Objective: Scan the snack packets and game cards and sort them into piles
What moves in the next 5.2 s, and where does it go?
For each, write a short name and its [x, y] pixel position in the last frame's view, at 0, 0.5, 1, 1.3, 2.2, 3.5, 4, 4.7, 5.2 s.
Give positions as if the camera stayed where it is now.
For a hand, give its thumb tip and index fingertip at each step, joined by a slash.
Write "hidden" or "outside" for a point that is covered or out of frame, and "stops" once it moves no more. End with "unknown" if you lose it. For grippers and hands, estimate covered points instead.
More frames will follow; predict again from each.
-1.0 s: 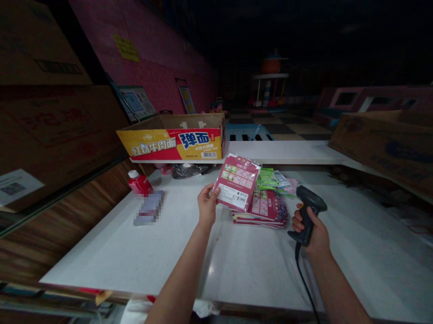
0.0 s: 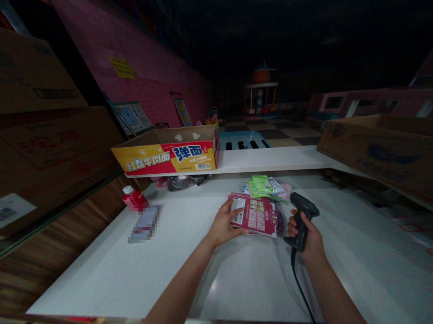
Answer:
black handheld barcode scanner: [302, 218] [295, 220] [291, 232] [291, 237] [279, 241] [262, 246] [266, 251] [271, 252] [283, 249]
red packet with white label: [253, 215] [253, 211] [251, 212] [251, 213] [213, 198] [202, 198] [196, 215] [189, 210] [186, 210]
left hand: [247, 233]/[243, 209] [255, 227]/[244, 210] [240, 210]/[235, 202] [244, 217]/[237, 199] [212, 215]/[210, 207] [206, 216]/[205, 210] [195, 224]/[190, 222] [196, 225]/[195, 214] [229, 213]/[228, 205]
right hand: [299, 213]/[295, 215] [289, 217]/[285, 215] [278, 227]/[281, 225] [279, 233]/[281, 230] [267, 240]/[270, 235] [250, 253]/[253, 248] [252, 254]/[256, 249] [257, 254]/[261, 250] [269, 246]/[272, 244]

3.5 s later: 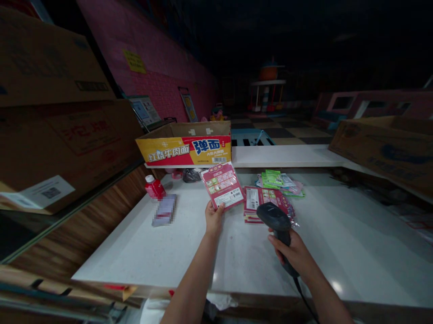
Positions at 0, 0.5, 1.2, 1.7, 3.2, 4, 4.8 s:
black handheld barcode scanner: [279, 229] [283, 234] [287, 235] [298, 233] [308, 230] [279, 234] [277, 232]
red packet with white label: [223, 185] [214, 202] [206, 198] stops
red packet with white label: [265, 198] [265, 198] [265, 198] [265, 198] [261, 207] [227, 185] [226, 185]
left hand: [225, 203]/[221, 198] [211, 211]/[206, 209] [211, 212]/[209, 203] [243, 203]/[242, 195] [247, 205]/[243, 204] [227, 201]/[223, 196] [226, 201]/[223, 197]
right hand: [269, 234]/[270, 232] [271, 235]/[272, 232] [275, 236]/[276, 234] [286, 229]/[287, 229] [298, 226]/[297, 226] [266, 241]/[271, 238] [265, 237]/[268, 234]

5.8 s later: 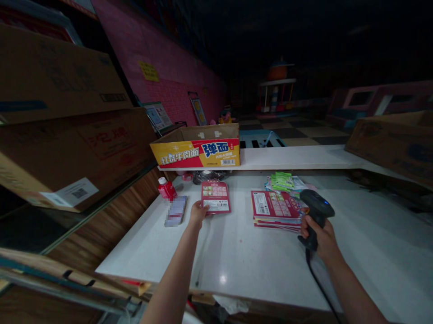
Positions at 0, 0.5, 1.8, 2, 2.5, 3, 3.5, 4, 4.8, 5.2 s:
black handheld barcode scanner: [315, 216] [317, 216] [317, 214] [318, 213] [315, 216] [292, 219] [292, 218] [299, 218] [307, 219] [307, 218]
red packet with white label: [274, 204] [274, 204] [278, 207] [274, 207] [249, 184] [243, 184] [243, 184] [243, 184] [221, 197] [216, 201]
left hand: [211, 204]/[208, 202] [211, 210]/[205, 207] [266, 200]/[256, 200] [256, 200]/[251, 203] [245, 202]/[241, 197] [240, 201]/[237, 197] [241, 201]/[237, 197] [241, 201]/[237, 197] [219, 209]/[214, 206] [207, 210]/[204, 211]
right hand: [304, 217]/[305, 214] [306, 216]/[306, 212] [308, 213]/[307, 211] [308, 213]/[307, 211] [306, 216]/[305, 215] [283, 223]/[281, 219] [283, 222]/[283, 220] [292, 219]/[288, 215] [300, 218]/[296, 215] [301, 218]/[297, 216]

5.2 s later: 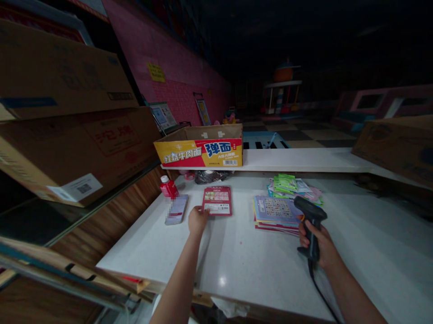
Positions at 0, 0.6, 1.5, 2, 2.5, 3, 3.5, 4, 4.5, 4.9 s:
black handheld barcode scanner: [311, 222] [313, 221] [314, 218] [316, 217] [314, 217] [301, 220] [293, 222] [300, 221] [309, 221] [310, 222]
purple game card packet: [276, 209] [276, 209] [287, 203] [286, 201] [258, 176] [248, 181] [244, 182] [244, 182] [233, 191] [214, 202]
left hand: [208, 210]/[206, 210] [218, 215]/[220, 207] [270, 215]/[267, 196] [270, 205]/[265, 197] [254, 193]/[247, 189] [244, 197]/[241, 197] [244, 198]/[240, 198] [244, 197]/[241, 197] [226, 203]/[224, 201] [207, 206]/[206, 205]
right hand: [305, 222]/[300, 220] [306, 220]/[301, 218] [308, 216]/[305, 215] [310, 216]/[305, 213] [308, 217]/[303, 213] [293, 221]/[288, 215] [286, 224]/[284, 223] [293, 221]/[289, 219] [303, 219]/[298, 218] [303, 221]/[299, 219]

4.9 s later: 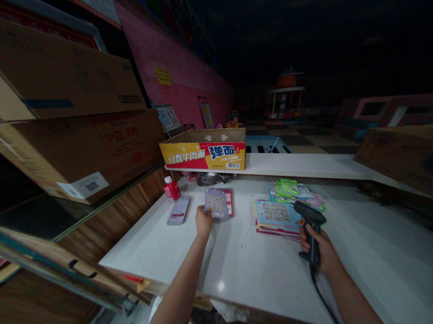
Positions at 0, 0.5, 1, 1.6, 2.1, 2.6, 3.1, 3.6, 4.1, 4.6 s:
black handheld barcode scanner: [311, 227] [312, 227] [318, 224] [318, 223] [318, 224] [313, 225] [298, 227] [296, 228] [309, 226] [315, 227]
light blue game card packet: [277, 213] [277, 213] [277, 213] [283, 208] [280, 208] [253, 182] [248, 185] [247, 184] [247, 185] [221, 198]
left hand: [208, 208]/[208, 206] [219, 218]/[224, 210] [232, 209]/[235, 204] [268, 220]/[264, 196] [265, 209]/[259, 206] [251, 200]/[243, 197] [247, 201]/[241, 199] [248, 201]/[241, 199] [248, 201]/[241, 201] [219, 211]/[214, 207]
right hand: [304, 225]/[300, 224] [306, 225]/[301, 223] [312, 223]/[309, 224] [313, 220]/[309, 221] [313, 220]/[311, 224] [306, 222]/[302, 221] [291, 228]/[287, 226] [289, 228]/[286, 227] [303, 224]/[298, 223] [309, 225]/[306, 227]

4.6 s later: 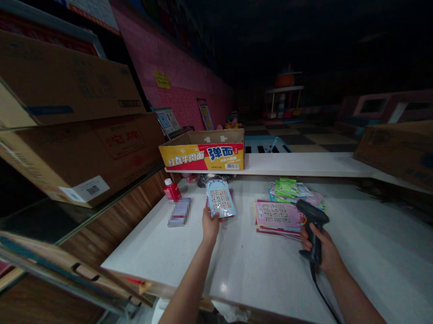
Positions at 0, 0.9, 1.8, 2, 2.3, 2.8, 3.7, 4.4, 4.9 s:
black handheld barcode scanner: [314, 226] [314, 225] [318, 223] [318, 223] [318, 223] [319, 222] [292, 229] [298, 228] [302, 230]
pink game card packet: [277, 215] [277, 215] [284, 208] [285, 208] [285, 208] [279, 196] [246, 183] [247, 184] [223, 194]
left hand: [219, 212]/[214, 208] [215, 220]/[225, 210] [270, 219]/[265, 200] [271, 220]/[264, 199] [270, 219]/[262, 202] [259, 197]/[253, 197] [240, 199]/[236, 203] [241, 201]/[237, 204] [217, 208]/[213, 210]
right hand: [308, 224]/[305, 227] [310, 223]/[308, 229] [313, 219]/[312, 226] [313, 219]/[311, 226] [313, 219]/[310, 223] [313, 219]/[312, 227] [285, 232]/[285, 233] [291, 228]/[288, 228] [294, 227]/[293, 231]

